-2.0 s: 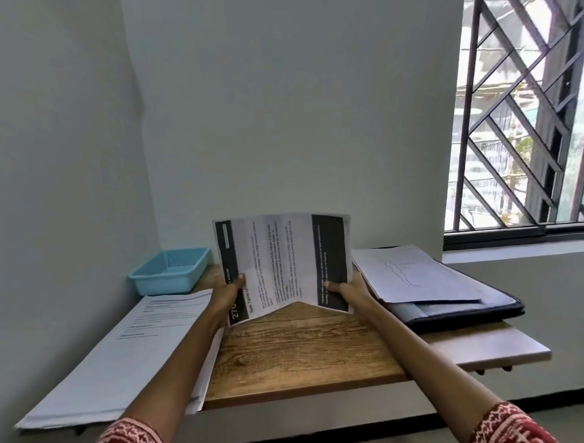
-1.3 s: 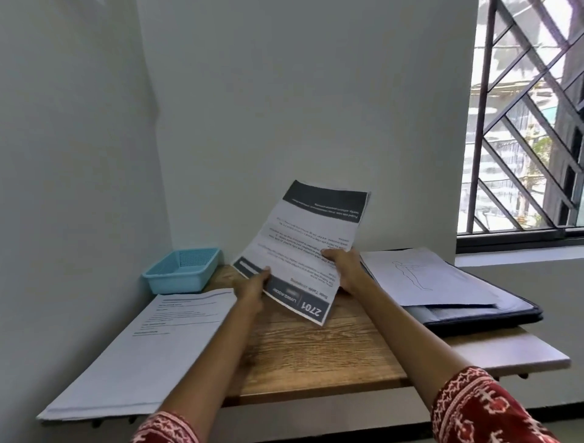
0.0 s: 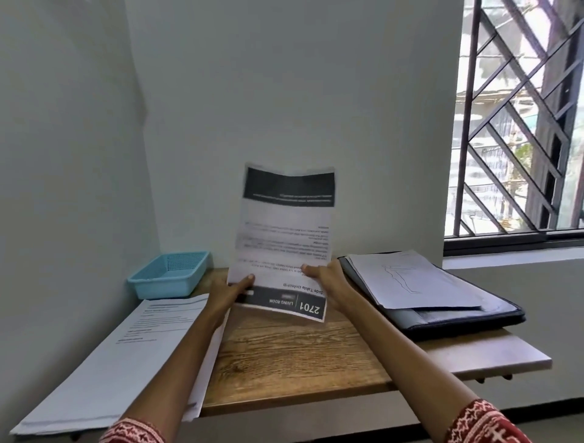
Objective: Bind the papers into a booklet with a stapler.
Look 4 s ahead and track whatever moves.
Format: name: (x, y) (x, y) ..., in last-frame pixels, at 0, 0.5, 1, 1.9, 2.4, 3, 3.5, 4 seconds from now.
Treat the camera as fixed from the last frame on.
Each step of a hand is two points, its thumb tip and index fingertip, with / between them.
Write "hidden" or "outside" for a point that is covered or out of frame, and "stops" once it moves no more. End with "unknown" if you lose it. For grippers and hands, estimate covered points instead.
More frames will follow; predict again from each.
stack of printed sheets with dark bands: (285, 241) (287, 249) (286, 261) (296, 272) (297, 298) (292, 297) (276, 293) (264, 287)
left hand: (254, 276)/(248, 272) (261, 264)/(262, 266) (237, 257)/(234, 257) (247, 288)/(245, 280) (244, 265)/(244, 265) (230, 246)/(240, 251) (212, 264)/(221, 267) (200, 268)/(205, 272)
right hand: (301, 270)/(301, 260) (289, 270)/(294, 268) (336, 259)/(335, 251) (333, 276)/(338, 267) (310, 258)/(310, 247) (304, 260)/(302, 255) (322, 267)/(322, 275) (315, 288)/(322, 286)

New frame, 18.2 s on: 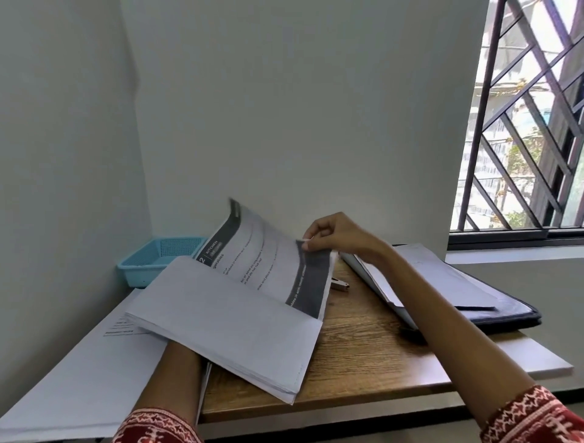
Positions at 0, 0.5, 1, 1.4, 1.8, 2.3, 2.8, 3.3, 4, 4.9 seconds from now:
stack of printed sheets with dark bands: (242, 306) (265, 278) (283, 256) (316, 232) (308, 251) (274, 230) (285, 253) (289, 248) (290, 262) (290, 272)
right hand: (304, 251)/(306, 244) (264, 265)/(261, 264) (341, 178)/(323, 177) (342, 191)/(352, 182) (327, 233)/(332, 226) (328, 243)/(332, 241) (329, 263)/(335, 254) (332, 245)/(345, 240) (336, 275)/(346, 270) (313, 254)/(310, 248)

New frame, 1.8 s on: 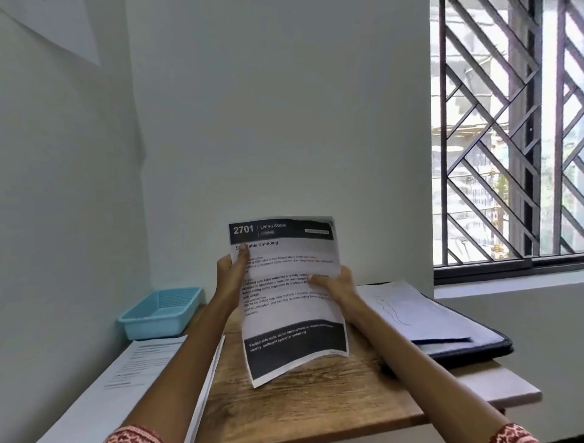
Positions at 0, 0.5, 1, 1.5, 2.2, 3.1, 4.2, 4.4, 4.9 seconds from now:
stack of printed sheets with dark bands: (289, 295) (260, 278) (272, 298) (274, 293) (277, 307) (276, 317) (284, 285) (269, 292) (240, 283)
left hand: (245, 244)/(254, 251) (229, 273)/(236, 278) (233, 310)/(225, 303) (229, 292)/(224, 289) (238, 318)/(237, 313) (245, 309)/(247, 306) (238, 322)/(245, 322) (259, 315)/(257, 315) (229, 303)/(227, 307)
right hand: (306, 278)/(310, 272) (308, 287)/(312, 285) (311, 305)/(317, 296) (312, 288)/(326, 282) (320, 316)/(329, 311) (296, 298)/(293, 292) (295, 307)/(297, 295) (277, 314)/(280, 305) (291, 297)/(301, 302)

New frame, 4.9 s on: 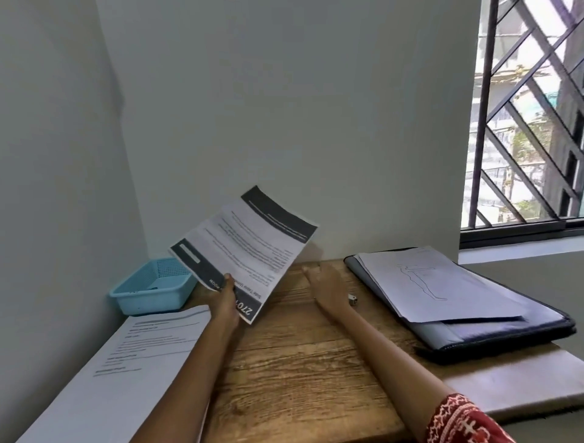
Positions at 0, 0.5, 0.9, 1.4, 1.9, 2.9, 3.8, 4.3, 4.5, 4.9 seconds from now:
stack of printed sheets with dark bands: (245, 251) (224, 248) (232, 241) (242, 236) (238, 235) (256, 286) (261, 285) (229, 253) (224, 270) (234, 263)
small metal stapler: (349, 298) (283, 297) (279, 309) (279, 310) (272, 313) (287, 308) (358, 298) (349, 305) (349, 305) hidden
left hand: (234, 275)/(233, 278) (218, 274)/(217, 277) (225, 271)/(225, 274) (234, 268)/(235, 273) (232, 266)/(235, 270) (280, 284)/(280, 286) (280, 301)/(283, 299) (219, 218)/(223, 220) (186, 193)/(182, 198) (152, 187)/(133, 175)
right hand: (305, 268)/(316, 273) (272, 281)/(271, 290) (262, 292)/(260, 297) (261, 291)/(259, 299) (257, 297)/(255, 300) (272, 293)/(268, 293) (328, 286)/(329, 279) (314, 245)/(318, 244) (311, 234)/(324, 222) (275, 251)/(271, 241)

